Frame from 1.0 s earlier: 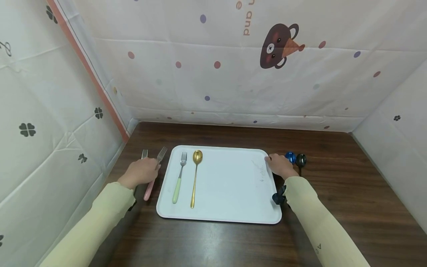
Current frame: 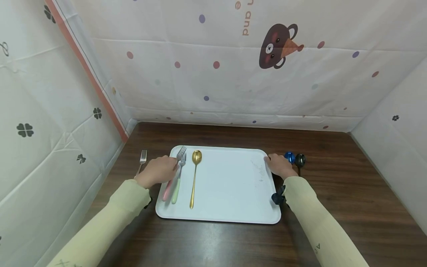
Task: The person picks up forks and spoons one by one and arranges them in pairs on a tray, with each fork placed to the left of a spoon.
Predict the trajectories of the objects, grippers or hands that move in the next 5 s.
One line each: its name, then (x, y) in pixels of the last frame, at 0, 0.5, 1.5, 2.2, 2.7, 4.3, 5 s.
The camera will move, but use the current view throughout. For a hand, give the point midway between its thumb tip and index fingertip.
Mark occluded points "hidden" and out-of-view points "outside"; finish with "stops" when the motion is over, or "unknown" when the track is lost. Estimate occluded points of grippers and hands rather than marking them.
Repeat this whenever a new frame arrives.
pink-handled fork: (174, 174) (183, 173) (200, 177) (209, 179) stops
left hand: (175, 170) (185, 170) (201, 174) (211, 176) stops

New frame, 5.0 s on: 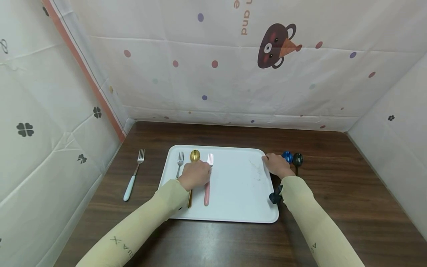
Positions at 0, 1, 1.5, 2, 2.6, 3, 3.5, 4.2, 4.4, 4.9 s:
left hand: (208, 175) (187, 165) (171, 164) (167, 166) stops
right hand: (268, 158) (268, 157) (268, 157) (268, 157) (268, 158) (268, 158) (268, 161) (287, 163) (291, 166) (290, 171)

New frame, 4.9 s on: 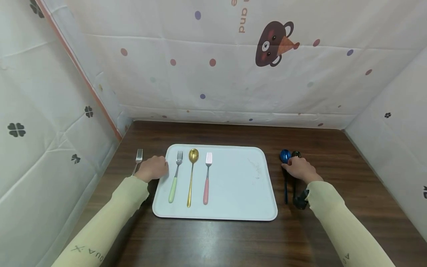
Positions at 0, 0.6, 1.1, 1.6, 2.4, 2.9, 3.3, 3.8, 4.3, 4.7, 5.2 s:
blue metallic spoon: (286, 177) (285, 175) (283, 176) (278, 173) (254, 175) (241, 176) (232, 177) (227, 176) stops
right hand: (289, 170) (288, 169) (288, 169) (282, 166) (255, 169) (243, 169) (232, 170) (228, 170) (228, 169) (230, 168) (237, 165)

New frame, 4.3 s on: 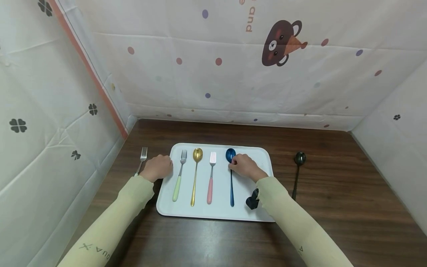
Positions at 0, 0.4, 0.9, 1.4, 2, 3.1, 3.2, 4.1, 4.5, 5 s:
left hand: (168, 166) (168, 166) (168, 166) (168, 165) (168, 166) (164, 162) (159, 162) (137, 169) (137, 170) (140, 167)
right hand: (233, 169) (234, 168) (241, 165) (257, 163) (273, 166) stops

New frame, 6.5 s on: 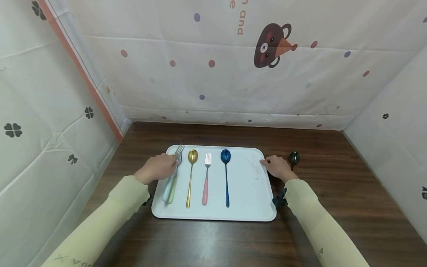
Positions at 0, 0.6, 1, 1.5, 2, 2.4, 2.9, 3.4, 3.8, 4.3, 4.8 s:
light-blue-handled fork: (173, 173) (202, 174) (217, 177) (234, 177) (241, 177) stops
left hand: (177, 163) (207, 165) (221, 171) (239, 171) (244, 174) (246, 175) (246, 174) (247, 173) (247, 172) (232, 167) (198, 156)

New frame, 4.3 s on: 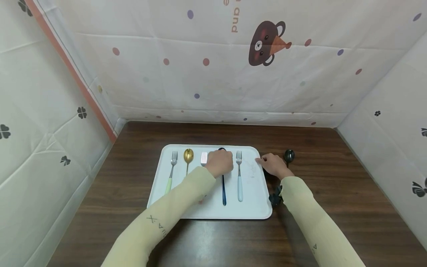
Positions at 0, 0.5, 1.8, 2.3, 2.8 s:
left hand: (228, 166) (193, 156) (160, 159) stops
right hand: (262, 165) (262, 165) (263, 166) (287, 163) (291, 169)

